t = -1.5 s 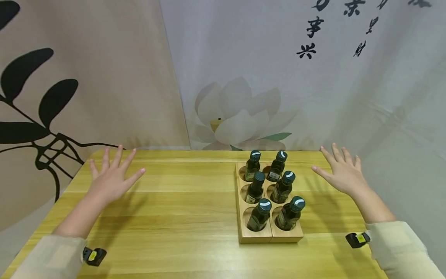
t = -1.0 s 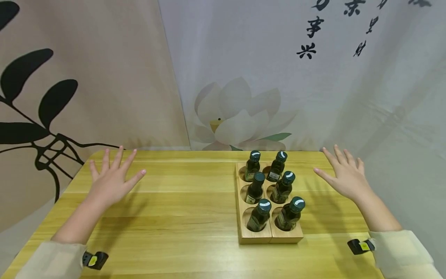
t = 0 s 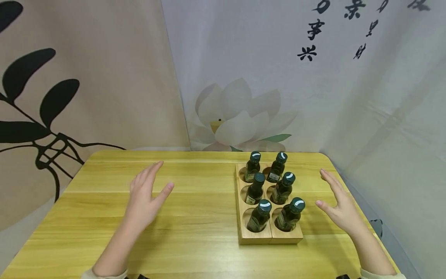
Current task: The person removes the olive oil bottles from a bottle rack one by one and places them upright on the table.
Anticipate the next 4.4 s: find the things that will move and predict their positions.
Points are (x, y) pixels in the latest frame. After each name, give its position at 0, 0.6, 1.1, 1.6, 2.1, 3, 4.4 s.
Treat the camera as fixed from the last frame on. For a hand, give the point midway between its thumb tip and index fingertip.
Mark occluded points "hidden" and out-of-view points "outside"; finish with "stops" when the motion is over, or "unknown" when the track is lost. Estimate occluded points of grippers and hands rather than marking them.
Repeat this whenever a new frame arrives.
small dark green olive oil bottle: (259, 217) (259, 217) (259, 217) (259, 217) (259, 217) (260, 216) (252, 203)
left hand: (164, 172) (201, 185) (227, 197) (242, 205) (250, 208) (261, 205) (254, 187)
right hand: (312, 185) (299, 208) (293, 217) (293, 221) stops

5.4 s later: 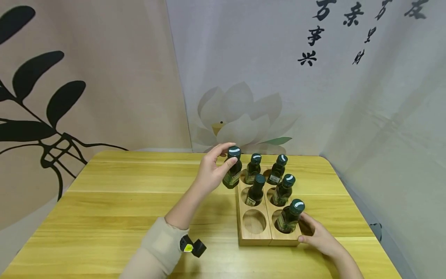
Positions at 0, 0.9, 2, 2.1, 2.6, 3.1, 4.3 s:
small dark green olive oil bottle: (232, 168) (224, 164) (222, 175) stops
left hand: (233, 152) (223, 149) (219, 159) (219, 158) (230, 155) (265, 178) (296, 204)

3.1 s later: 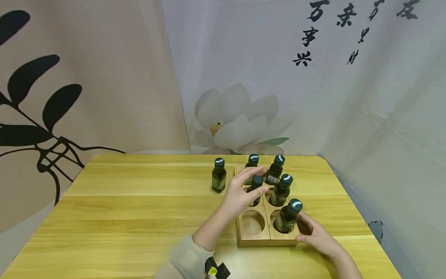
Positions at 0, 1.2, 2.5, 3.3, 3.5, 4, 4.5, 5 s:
small dark green olive oil bottle: (287, 216) (288, 216) (282, 202) (225, 173) (215, 169) (200, 160) (198, 161) (200, 168)
left hand: (262, 178) (293, 204) (287, 184) (226, 154) (214, 150) (198, 141) (195, 143) (196, 152)

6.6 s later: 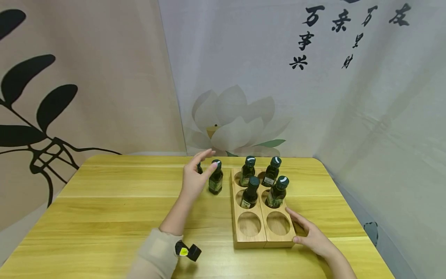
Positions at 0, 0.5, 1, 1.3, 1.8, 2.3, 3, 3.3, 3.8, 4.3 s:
dark round oil bottle with pale label: (250, 193) (250, 193) (250, 193) (251, 193) (251, 193) (250, 190) (229, 187) (214, 184) (185, 174) (174, 165)
left hand: (211, 156) (244, 173) (253, 179) (253, 179) (253, 179) (253, 174) (231, 170) (214, 166) (184, 155) (170, 145)

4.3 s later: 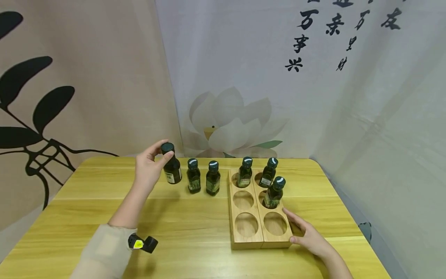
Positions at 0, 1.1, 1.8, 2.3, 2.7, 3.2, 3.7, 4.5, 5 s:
dark round oil bottle with pale label: (171, 164) (173, 174) stops
left hand: (168, 146) (170, 159) (169, 159) (191, 158) (230, 173) (264, 181) (277, 179) (278, 178) (279, 169)

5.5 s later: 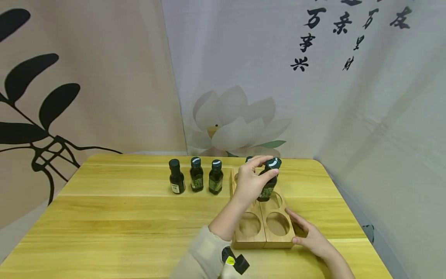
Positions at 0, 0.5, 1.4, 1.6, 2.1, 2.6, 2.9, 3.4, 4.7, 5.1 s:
small dark green olive oil bottle: (268, 181) (245, 177) (220, 185) (219, 188) (217, 196) stops
left hand: (273, 164) (249, 159) (221, 169) (220, 173) (217, 182) (216, 182) (220, 175) (246, 171) (248, 158) (247, 159)

